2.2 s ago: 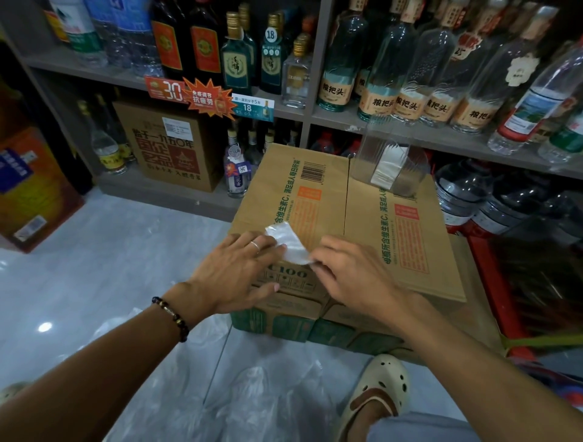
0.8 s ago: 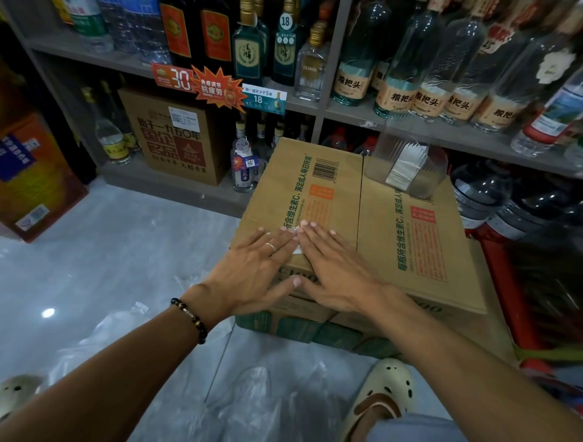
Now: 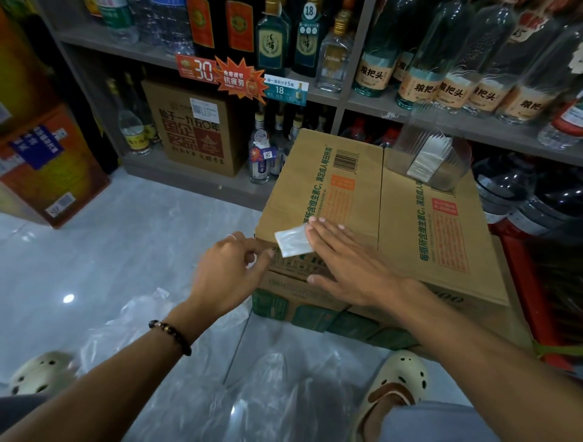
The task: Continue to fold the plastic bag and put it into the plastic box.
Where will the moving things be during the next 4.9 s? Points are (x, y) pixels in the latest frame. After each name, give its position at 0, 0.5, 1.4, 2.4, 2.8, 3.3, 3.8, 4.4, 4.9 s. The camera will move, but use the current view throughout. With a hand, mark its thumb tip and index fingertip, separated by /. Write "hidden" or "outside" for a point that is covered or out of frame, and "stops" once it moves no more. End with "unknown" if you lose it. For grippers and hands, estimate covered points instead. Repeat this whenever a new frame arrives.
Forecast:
translucent white plastic bag: (294, 241) (303, 245) (468, 171) (473, 155) (478, 180) (485, 168) (477, 164) (477, 164) hidden
clear ribbed plastic box: (428, 153) (428, 153) (435, 149) (473, 148) (481, 170) (479, 168) (478, 160) (471, 172) (471, 172)
left hand: (267, 245)/(264, 258) (293, 237)/(290, 247) (424, 152)/(423, 113) (454, 148)/(472, 124) (466, 166)/(484, 143) (459, 161)/(465, 143) (449, 162)/(451, 130) (292, 313)/(279, 303) (234, 404)/(226, 394)
right hand: (305, 274)/(308, 219) (313, 254)/(317, 215) (490, 167)/(495, 163) (530, 146)/(514, 140) (515, 189)/(491, 199) (516, 175)/(510, 157) (480, 182)/(480, 163) (317, 265)/(322, 254) (247, 364)/(271, 339)

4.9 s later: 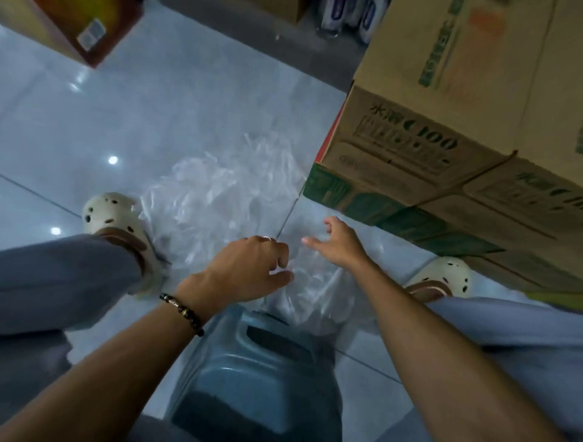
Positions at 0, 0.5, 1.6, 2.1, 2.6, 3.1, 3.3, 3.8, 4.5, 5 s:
translucent white plastic bag: (310, 278) (302, 254) (373, 117) (471, 85) (527, 90) (539, 37) (533, 38) (562, 5) (514, 0) outside
left hand: (296, 269)/(286, 259) (291, 270)/(283, 264) (342, 133)/(341, 161) (396, 64)/(367, 24) outside outside outside outside outside (505, 39)/(472, 2)
right hand: (301, 239)/(324, 222) (312, 235)/(318, 237) (420, 125)/(418, 120) (538, 72)/(538, 88) (581, 19)/(579, 18) outside outside outside outside outside

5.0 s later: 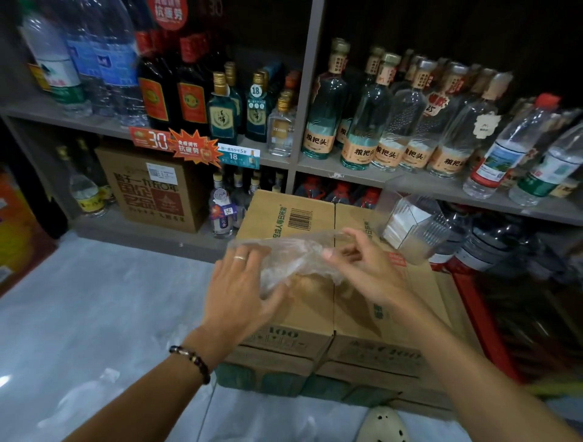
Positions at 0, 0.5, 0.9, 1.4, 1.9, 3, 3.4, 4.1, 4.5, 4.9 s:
translucent white plastic bag: (293, 258) (303, 255) (324, 280) (330, 281) (317, 285) (307, 284) (314, 287) (334, 281) (318, 286) (320, 288)
left hand: (285, 276)/(266, 253) (246, 279)/(246, 271) (276, 322)/(284, 296) (274, 333)/(282, 306) (293, 328)/(293, 307) (266, 353)/(274, 298) (296, 293)/(296, 268) (290, 300)/(285, 265) (291, 303)/(284, 266) (285, 302)/(283, 265)
right hand: (321, 250)/(336, 226) (363, 252)/(352, 250) (387, 287)/(391, 278) (294, 285)/(296, 260) (349, 283)/(347, 258) (312, 275)/(316, 275) (310, 274)/(316, 274) (291, 295)/(288, 266) (349, 277)/(349, 251) (358, 313)/(344, 288)

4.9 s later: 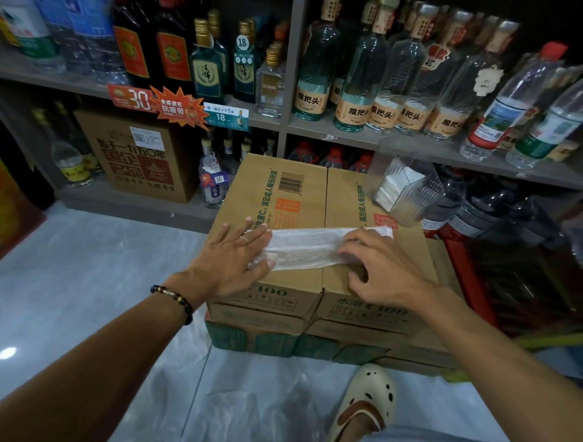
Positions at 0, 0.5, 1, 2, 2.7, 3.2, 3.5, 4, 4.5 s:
translucent white plastic bag: (310, 248) (307, 245) (298, 238) (319, 240) (305, 244) (300, 244) (291, 246) (305, 242) (292, 248)
left hand: (273, 259)/(272, 227) (273, 264)/(267, 256) (253, 231)/(254, 206) (265, 256)/(265, 232) (272, 278)/(259, 253) (270, 266)/(265, 258) (280, 303)/(282, 241) (286, 298)/(288, 249) (273, 291)/(268, 252)
right hand: (348, 272)/(334, 248) (343, 252)/(338, 253) (337, 234)/(337, 242) (270, 262)/(274, 230) (334, 254)/(345, 215) (285, 261)/(281, 261) (296, 262)/(299, 274) (316, 242)/(311, 252) (300, 243)/(301, 254)

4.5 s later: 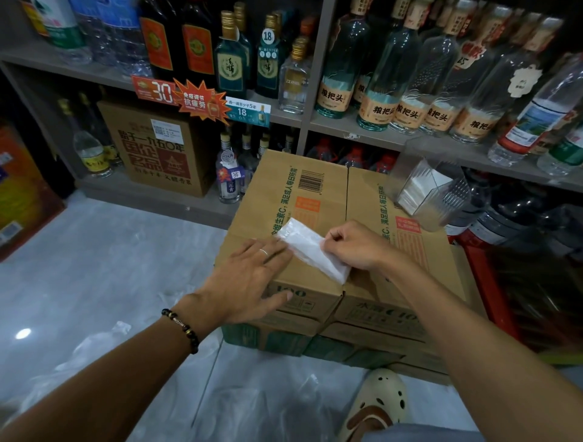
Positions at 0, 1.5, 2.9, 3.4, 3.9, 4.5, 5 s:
translucent white plastic bag: (312, 249) (307, 246) (311, 258) (304, 255) (304, 263) (307, 265) (294, 271)
left hand: (292, 292)/(287, 251) (356, 280)/(339, 239) (299, 307)/(296, 272) (289, 289)/(286, 259) (293, 300)/(290, 263) (299, 309)/(300, 263) (270, 309)/(269, 288)
right hand: (321, 244)/(322, 255) (327, 296)/(335, 247) (326, 274)/(327, 276) (312, 235)/(305, 237) (308, 250)/(301, 239) (313, 271)/(303, 239) (308, 274)/(303, 241)

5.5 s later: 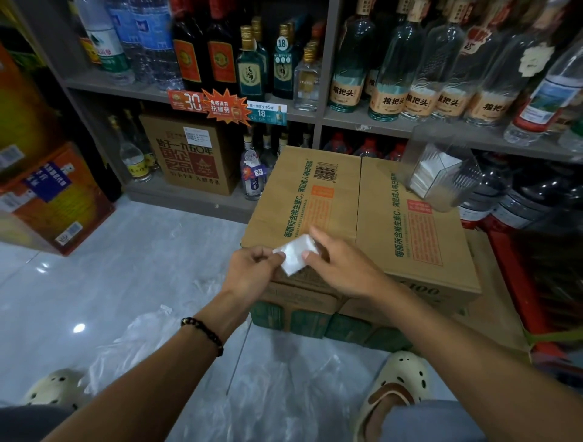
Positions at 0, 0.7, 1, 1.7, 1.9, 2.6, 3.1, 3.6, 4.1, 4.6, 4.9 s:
translucent white plastic bag: (295, 253) (427, 198) (468, 153) (442, 167) (436, 172) (446, 167) stops
crumpled translucent plastic bag: hidden hidden hidden hidden hidden hidden hidden (278, 407) (278, 407) (253, 386) (241, 348)
left hand: (282, 254)/(282, 265) (394, 193)/(388, 173) (422, 169)/(429, 136) (426, 167)/(424, 144) (427, 166)/(427, 144) (426, 154)/(434, 129) (361, 221)/(352, 209) (270, 380)/(255, 365) (243, 427)/(232, 424) (238, 422)/(226, 418) (242, 404)/(230, 354)
right hand: (302, 250)/(310, 219) (441, 193)/(435, 197) (485, 147)/(479, 157) (463, 159)/(453, 155) (439, 183)/(438, 177) (447, 168)/(447, 155) (373, 187)/(377, 175) (276, 311)/(284, 306) (263, 386)/(286, 351) (269, 348)/(267, 353) (270, 316)/(263, 318)

